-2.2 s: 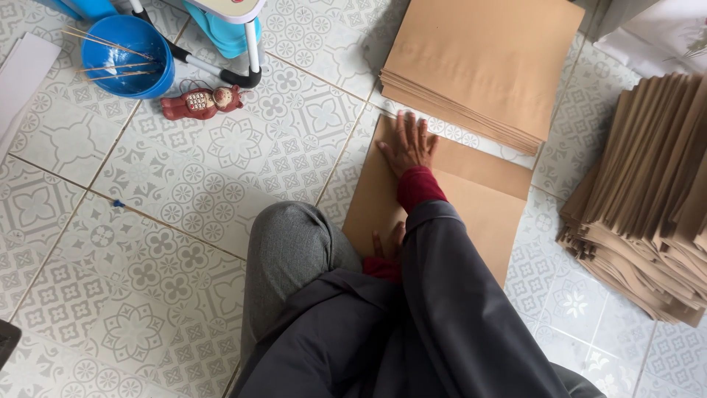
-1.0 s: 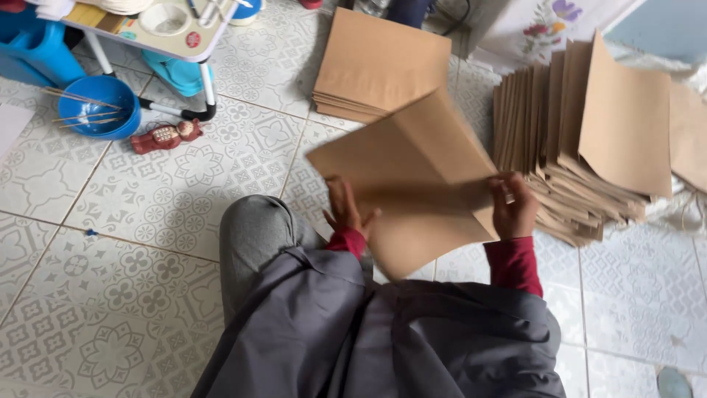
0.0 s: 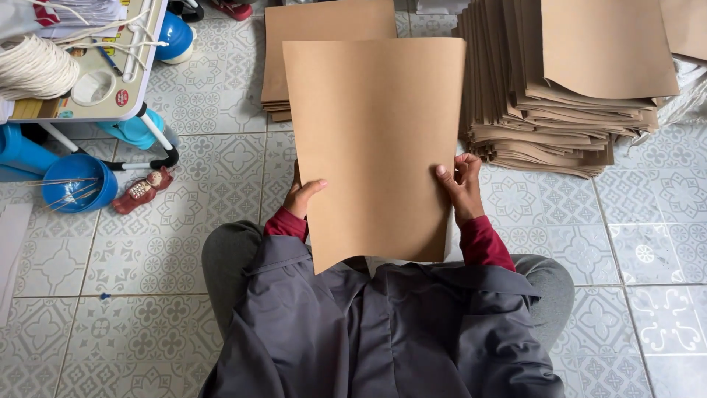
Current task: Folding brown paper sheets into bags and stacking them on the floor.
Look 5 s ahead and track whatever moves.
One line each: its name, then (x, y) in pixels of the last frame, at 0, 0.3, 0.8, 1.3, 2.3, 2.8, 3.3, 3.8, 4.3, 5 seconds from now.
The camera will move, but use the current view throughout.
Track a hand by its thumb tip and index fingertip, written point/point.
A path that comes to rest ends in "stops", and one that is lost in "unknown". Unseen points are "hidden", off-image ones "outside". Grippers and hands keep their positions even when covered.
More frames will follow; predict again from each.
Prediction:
brown paper bag sheet: (376, 149) (374, 153) (377, 146) (377, 165) (380, 176) (385, 179) (384, 189) (384, 179) (385, 174) (379, 173)
left hand: (325, 181)/(315, 159) (321, 173)/(318, 168) (324, 163)/(315, 178) (322, 175)/(315, 166) (340, 177)/(340, 159) (342, 158)/(342, 138) (343, 157)/(342, 132) (348, 179)/(344, 162) (356, 199)/(350, 176) (339, 232)/(347, 191)
right hand: (436, 165)/(456, 158) (431, 162)/(439, 157) (435, 159)/(439, 158) (430, 165)/(444, 150) (424, 183)/(411, 155) (413, 182)/(414, 135) (411, 178)/(410, 125) (414, 174)/(419, 172) (419, 215)/(414, 168) (422, 241)/(407, 187)

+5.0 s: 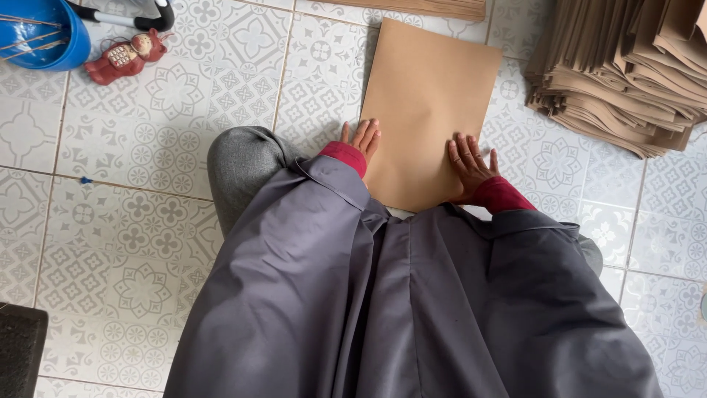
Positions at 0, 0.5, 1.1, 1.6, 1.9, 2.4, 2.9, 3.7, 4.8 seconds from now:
brown paper bag sheet: (422, 118) (428, 122) (421, 126) (429, 105) (478, 42) outside outside outside outside
left hand: (362, 178)/(380, 133) (384, 193)/(389, 155) (364, 165)/(353, 145) (366, 154)/(355, 144) (378, 135)/(372, 122) (620, 44)/outside outside (641, 40)/outside outside
right hand: (451, 205)/(450, 142) (459, 208)/(453, 149) (453, 195)/(489, 161) (477, 170)/(488, 158) (534, 154)/(554, 129) outside outside outside outside

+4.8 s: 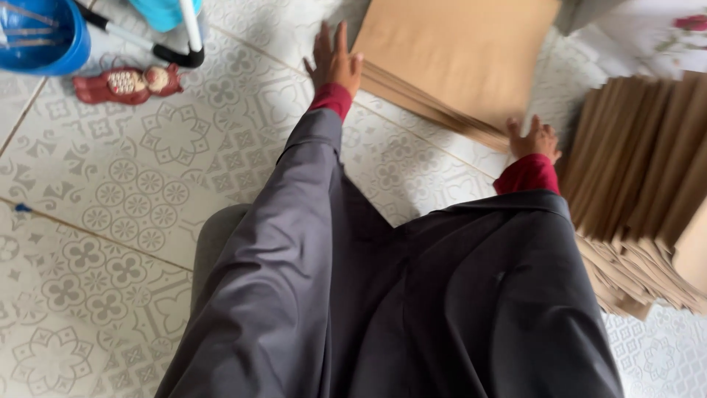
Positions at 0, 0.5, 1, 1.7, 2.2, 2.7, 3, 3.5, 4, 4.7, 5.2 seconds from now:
brown paper bag sheet: (455, 50) (455, 50) (455, 50) (455, 50) (463, 71) (460, 66) (459, 69) (474, 72) (551, 217) (587, 383) (532, 207)
left hand: (359, 59)/(343, 23) (400, 65)/(370, 27) (396, 73)/(370, 31) (399, 72)/(381, 30) unknown
right hand: (511, 119)/(535, 116) (515, 104)/(538, 107) (511, 111)/(524, 108) (509, 112)/(531, 120) (508, 109)/(532, 111) (530, 118)/(542, 103) (528, 127)/(538, 121) (535, 151)/(546, 141) (588, 196)/(588, 194) (634, 284)/(628, 282) (525, 240)/(527, 245)

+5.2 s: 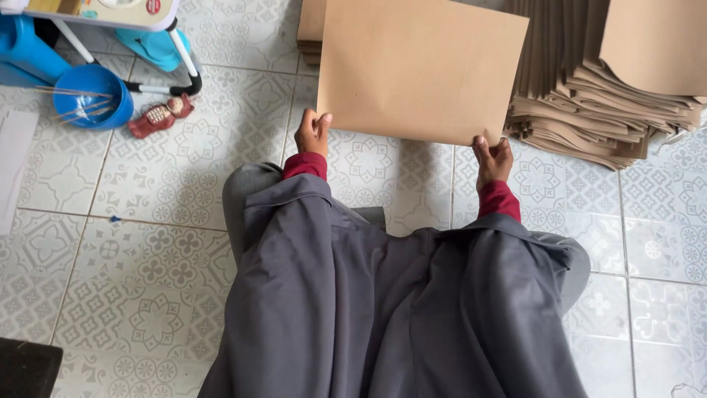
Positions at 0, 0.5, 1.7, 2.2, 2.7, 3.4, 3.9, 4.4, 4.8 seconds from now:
brown paper bag sheet: (418, 66) (404, 95) (402, 102) (396, 98) (402, 103) (387, 139) (383, 136) (386, 138) (383, 142)
left hand: (327, 116)/(318, 125) (329, 134)/(331, 101) (371, 148)/(357, 115) (329, 118)/(299, 98) (341, 150)/(340, 116) (393, 198)/(391, 158) (388, 194)/(382, 158) (379, 191)/(386, 161) (375, 186)/(387, 161)
right hand: (481, 134)/(488, 139) (456, 144)/(467, 153) (411, 146)/(432, 130) (457, 152)/(466, 132) (400, 173)/(383, 155) (390, 180)/(391, 154) (367, 122)/(371, 98) (365, 92)/(380, 73) (373, 92)/(384, 71)

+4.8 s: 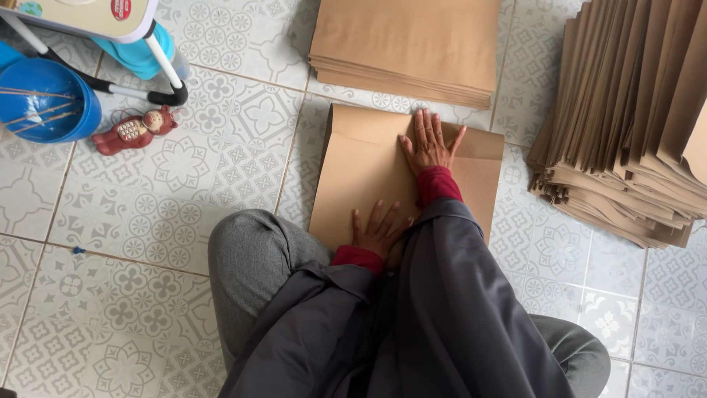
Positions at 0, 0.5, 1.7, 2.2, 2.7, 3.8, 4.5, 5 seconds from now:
brown paper bag sheet: (404, 188) (402, 189) (414, 198) (398, 203) (406, 228) (431, 225) (428, 199) (425, 194)
left hand: (391, 243)/(409, 219) (400, 265)/(413, 221) (391, 248)/(392, 222) (401, 275)/(409, 239) (405, 298)/(412, 251) (362, 231)/(356, 215) (376, 184)/(365, 187) (376, 184)/(366, 170)
right hand: (402, 137)/(418, 110) (460, 136)/(486, 114) (337, 127)/(341, 101) (415, 150)/(430, 133) (451, 171)/(446, 169) (502, 265)/(518, 262) (478, 218)/(487, 213) (474, 213)/(501, 198)

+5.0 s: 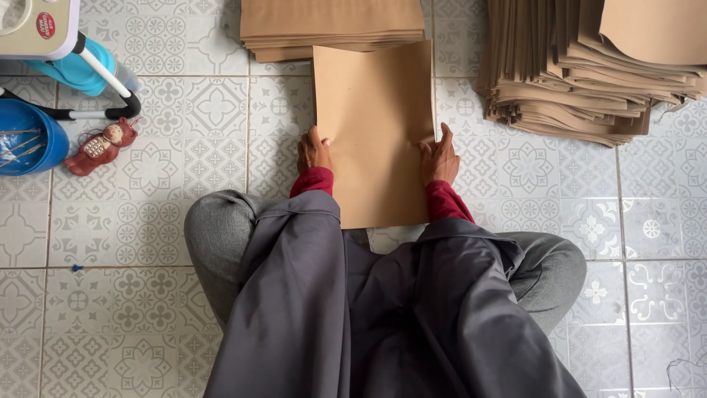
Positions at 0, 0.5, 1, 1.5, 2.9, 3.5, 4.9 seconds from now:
brown paper bag sheet: (373, 137) (372, 140) (376, 143) (378, 152) (382, 162) (380, 160) (374, 159)
left hand: (328, 140)/(314, 128) (322, 136)/(333, 113) (317, 124)/(329, 103) (319, 131)/(327, 109) (324, 130)/(336, 107) (330, 165)/(331, 139) (342, 232)/(336, 170)
right hand: (423, 144)/(442, 122) (414, 151)/(414, 92) (422, 153)/(407, 92) (419, 160)/(402, 98) (417, 155)/(403, 88) (414, 154)/(411, 144) (420, 236)/(411, 177)

